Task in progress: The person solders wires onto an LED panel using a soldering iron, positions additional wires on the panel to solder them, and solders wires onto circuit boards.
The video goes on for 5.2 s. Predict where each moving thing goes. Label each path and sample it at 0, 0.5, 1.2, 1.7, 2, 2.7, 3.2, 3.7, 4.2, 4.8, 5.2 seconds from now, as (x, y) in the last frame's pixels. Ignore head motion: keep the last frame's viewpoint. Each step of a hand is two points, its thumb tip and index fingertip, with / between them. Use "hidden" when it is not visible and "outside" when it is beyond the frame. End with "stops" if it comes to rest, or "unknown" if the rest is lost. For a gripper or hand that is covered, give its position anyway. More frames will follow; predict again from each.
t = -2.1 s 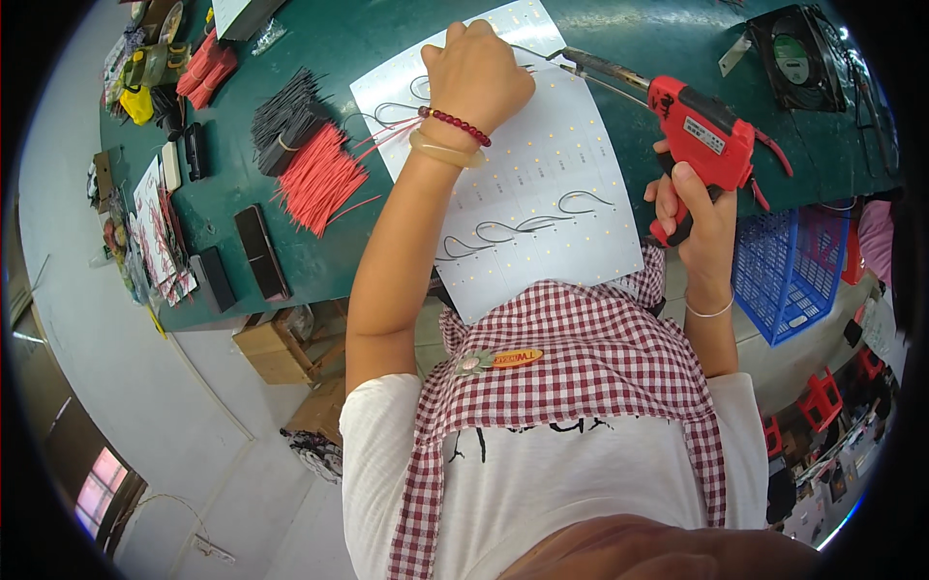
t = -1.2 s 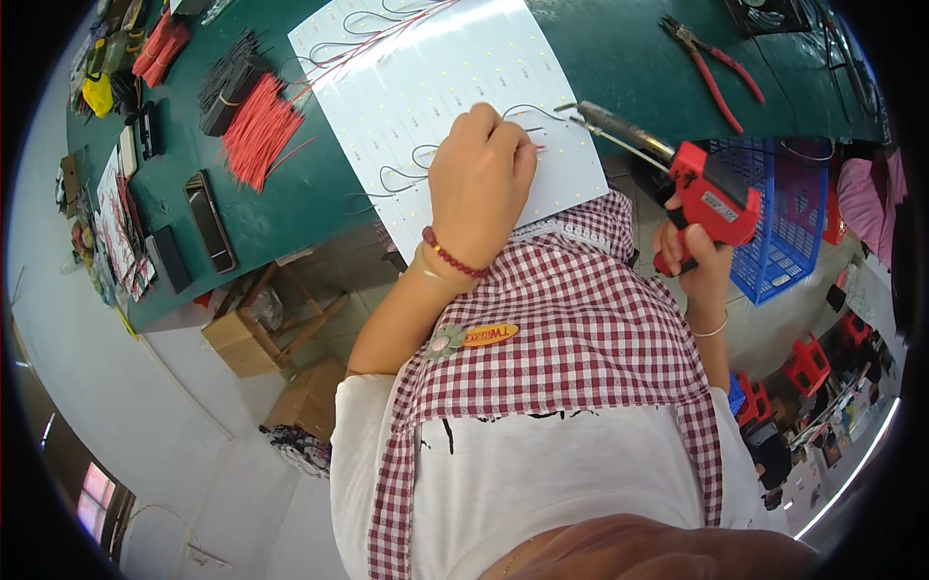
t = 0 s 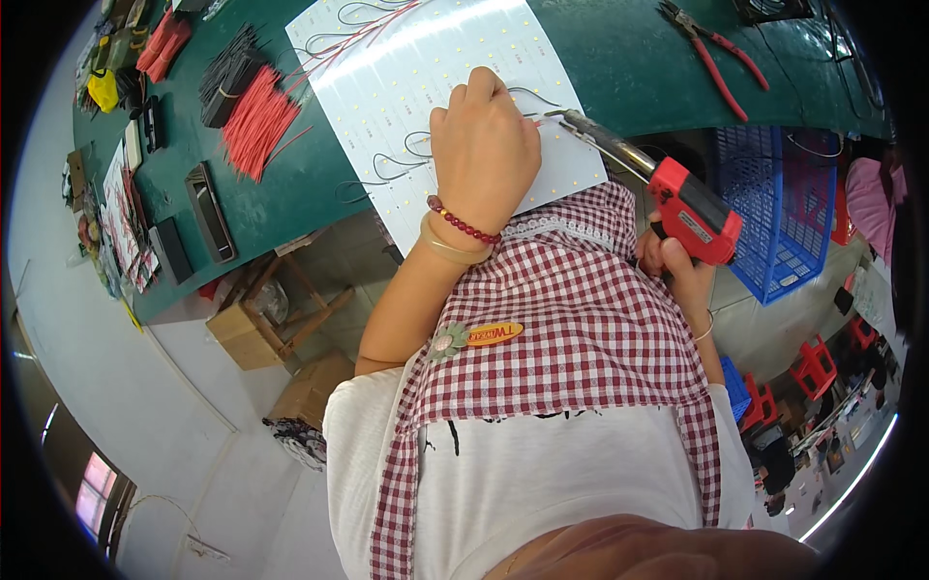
red soldering gun: (688, 210) (704, 205) (688, 195) (680, 209) (680, 210) (715, 210) (668, 193) (671, 200) (676, 204) (708, 166) (715, 160)
short red wire: (537, 125) (480, 157) stops
short red wire: hidden hidden (487, 129) (509, 136) (511, 139) (463, 169) stops
short red wire: hidden hidden hidden hidden hidden hidden (468, 163) (473, 155) (474, 154) (427, 191) (427, 191)
left hand: (521, 124)/(508, 111) (481, 129)/(470, 132) (478, 139)/(472, 140) (488, 141)/(481, 146) (488, 142)/(481, 148) (419, 189)/(413, 186) (451, 165)/(445, 164) (455, 161)/(450, 162) (456, 161)/(451, 162) (264, 123)/(256, 116) (256, 101)/(253, 94)
right hand: (665, 237)/(652, 216) (682, 234)/(664, 199) (665, 231)/(643, 200) (655, 242)/(641, 218) (654, 245)/(644, 221) (694, 242)/(671, 203) (648, 232)/(632, 205) (643, 240)/(633, 217) (643, 246)/(634, 212) (689, 202)/(662, 167) (695, 193)/(668, 155)

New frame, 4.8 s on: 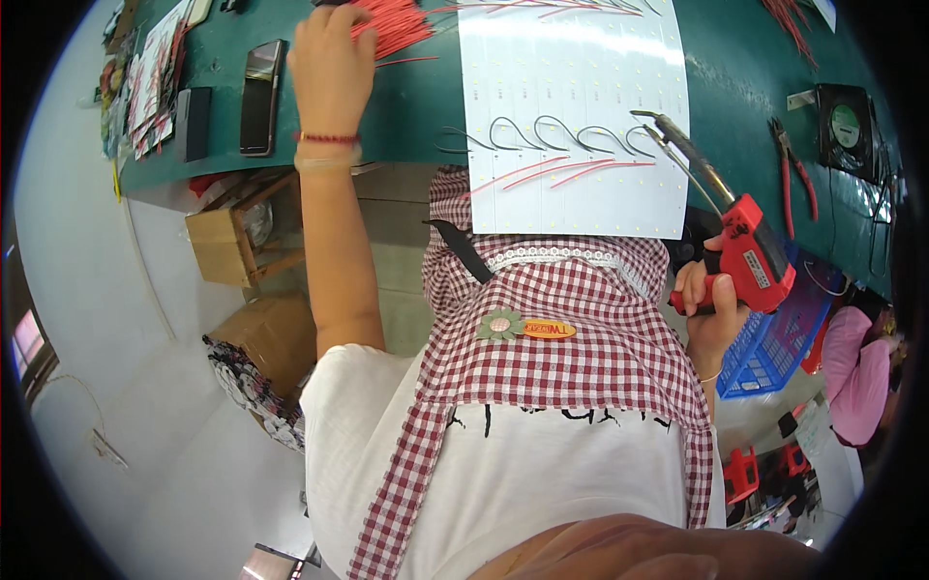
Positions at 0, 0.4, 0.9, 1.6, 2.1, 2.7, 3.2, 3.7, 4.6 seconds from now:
red soldering gun: (748, 252) (755, 250) (726, 252) (658, 223) (660, 224) (658, 225) (682, 230) (693, 234) (687, 244)
short red wire: hidden hidden (454, 137) (435, 161) (437, 162) (440, 161) (442, 160) (420, 156) (420, 156)
short red wire: hidden hidden hidden hidden hidden hidden hidden (408, 168) (519, 149)
left hand: (375, 32)/(371, 22) (373, 9)/(373, 2) (452, 134)/(447, 129) (459, 155)/(451, 155) (460, 155)/(454, 161) unknown
right hand: (724, 274)/(710, 239) (732, 269)/(719, 231) (698, 277)/(683, 240) (632, 260)/(624, 239) (632, 258)/(624, 234) (631, 260)/(624, 243) (649, 260)/(638, 229) (666, 263)/(652, 231) (658, 271)/(649, 253)

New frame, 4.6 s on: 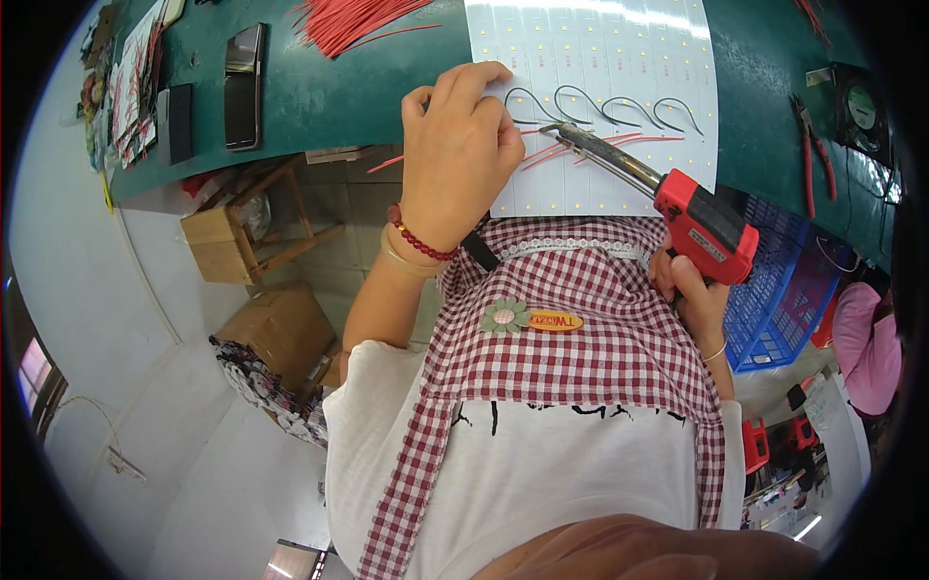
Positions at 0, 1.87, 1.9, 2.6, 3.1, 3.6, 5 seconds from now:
red soldering gun: (701, 226) (801, 238) (802, 242) (792, 258) (758, 257) (733, 257) (772, 256)
short red wire: (631, 142) (651, 135) (651, 133) (708, 176) (688, 139) (681, 130) (645, 149)
short red wire: (617, 139) hidden hidden hidden hidden hidden (547, 124)
short red wire: (523, 132) (447, 126) stops
left hand: (500, 127)/(497, 128) (618, 146)/(619, 130) (615, 142)/(616, 128) (646, 189)/(673, 162) (640, 133)/(636, 134) (632, 118)/(626, 120) (526, 136)/(521, 121)
right hand: (672, 255)/(662, 235) (780, 255)/(762, 212) (780, 258)/(762, 214) (771, 268)/(762, 233) (736, 272)/(727, 240) (707, 271)/(698, 247) (751, 273)/(734, 235)

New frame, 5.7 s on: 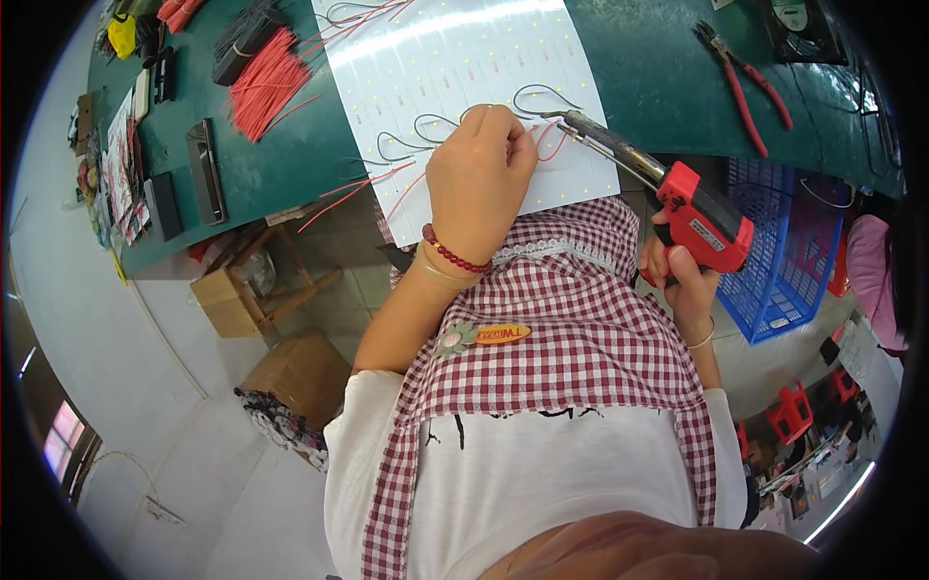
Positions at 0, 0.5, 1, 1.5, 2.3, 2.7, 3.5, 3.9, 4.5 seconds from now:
red soldering gun: (698, 216) (691, 223) (692, 227) (718, 229) (734, 219) (722, 219) (676, 224) (677, 223) (695, 221)
short red wire: (536, 133) (535, 136) (534, 137) (496, 175) stops
short red wire: (412, 184) (412, 184) (412, 184) (422, 177) (438, 166) (481, 167) (502, 154) stops
left hand: (518, 140)/(513, 141) (517, 140)/(511, 141) (521, 138)/(514, 140) (497, 145)/(487, 143) (427, 186)/(416, 180) (473, 151)/(468, 155) (484, 157)/(480, 161) stops
right hand: (675, 249)/(656, 213) (665, 252)/(652, 229) (664, 255)/(651, 231) (691, 257)/(671, 218) (711, 247)/(686, 208) (699, 253)/(673, 212) (647, 256)/(638, 234) (649, 258)/(637, 230) (665, 255)/(648, 217)

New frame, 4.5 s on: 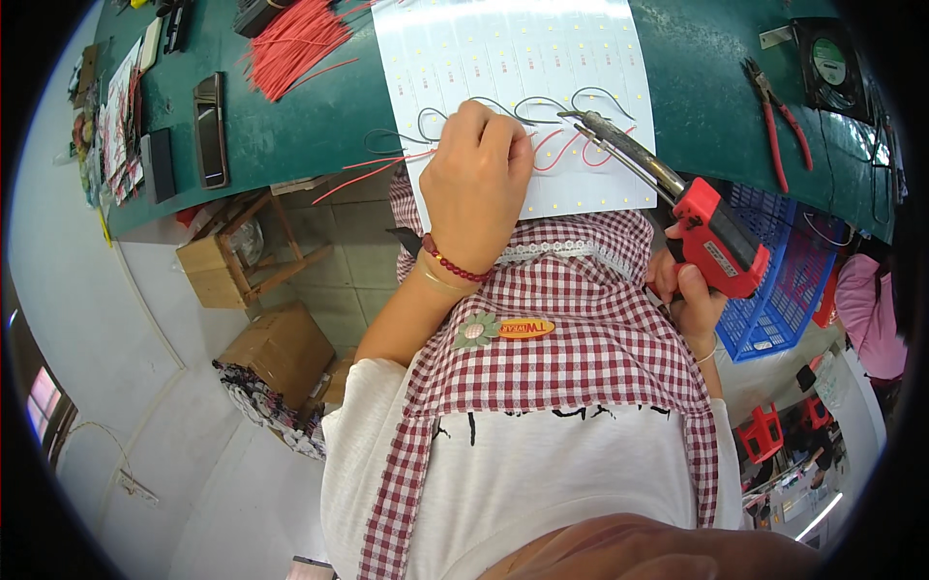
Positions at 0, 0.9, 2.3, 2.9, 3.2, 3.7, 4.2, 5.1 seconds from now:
red soldering gun: (714, 236) (753, 231) (687, 225) (705, 225) (716, 225) (723, 220) (687, 216) (658, 212)
short red wire: (359, 178) (359, 178) (359, 178) (359, 178) (359, 178) (384, 159) (430, 134) (422, 143)
short red wire: (398, 158) (453, 134) (518, 130) (523, 129) (480, 148) stops
left hand: (517, 149)/(512, 142) (440, 135)/(439, 126) (499, 128)/(495, 133) (499, 127)/(495, 132) (498, 147)/(494, 142) (385, 164)/(379, 160) (449, 136)/(445, 137) (448, 140)/(444, 142)
right hand: (683, 265)/(668, 226) (727, 258)/(705, 212) (655, 256)/(642, 230) (673, 255)/(656, 218) (685, 254)/(666, 215) (692, 253)/(671, 208) (655, 250)/(637, 208) (624, 246)/(615, 223)

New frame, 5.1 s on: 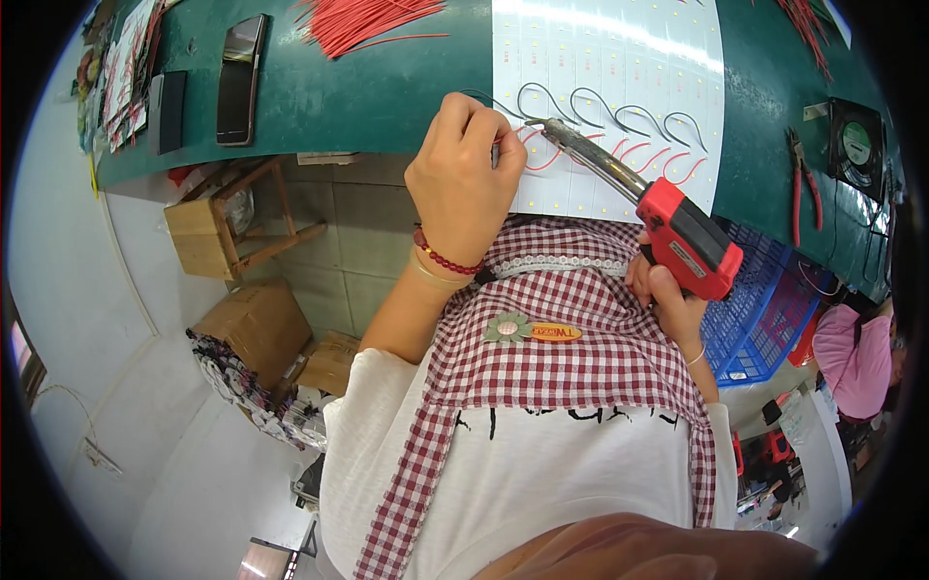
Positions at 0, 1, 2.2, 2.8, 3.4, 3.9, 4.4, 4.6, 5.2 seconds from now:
red soldering gun: (684, 238) (748, 227) (801, 135) (795, 148) (774, 146) (782, 149) (790, 198) (797, 208) (814, 224)
white LED panel: (608, 70) (597, 80) (541, 114) stops
short red wire: (523, 133) (610, 243) (610, 243) (610, 243) (610, 243) (610, 243) hidden hidden hidden
short red wire: hidden hidden (642, 0) (641, 19) (647, 30) (646, 27) (628, 54) (644, 60) hidden
left hand: (500, 134)/(497, 135) (516, 166)/(515, 163) (635, 1)/(629, 2) (637, 19)/(634, 19) (630, 28)/(624, 29) (630, 23)/(624, 25) (633, 52)/(628, 54) (648, 63)/(643, 60) (563, 40)/(563, 28)
right hand: (649, 264)/(640, 241) (728, 245)/(705, 206) (787, 156)/(762, 132) (771, 166)/(757, 148) (750, 163)/(743, 174) (762, 166)/(748, 153) (778, 216)/(758, 183) (785, 225)/(770, 194) (802, 242)/(788, 212)

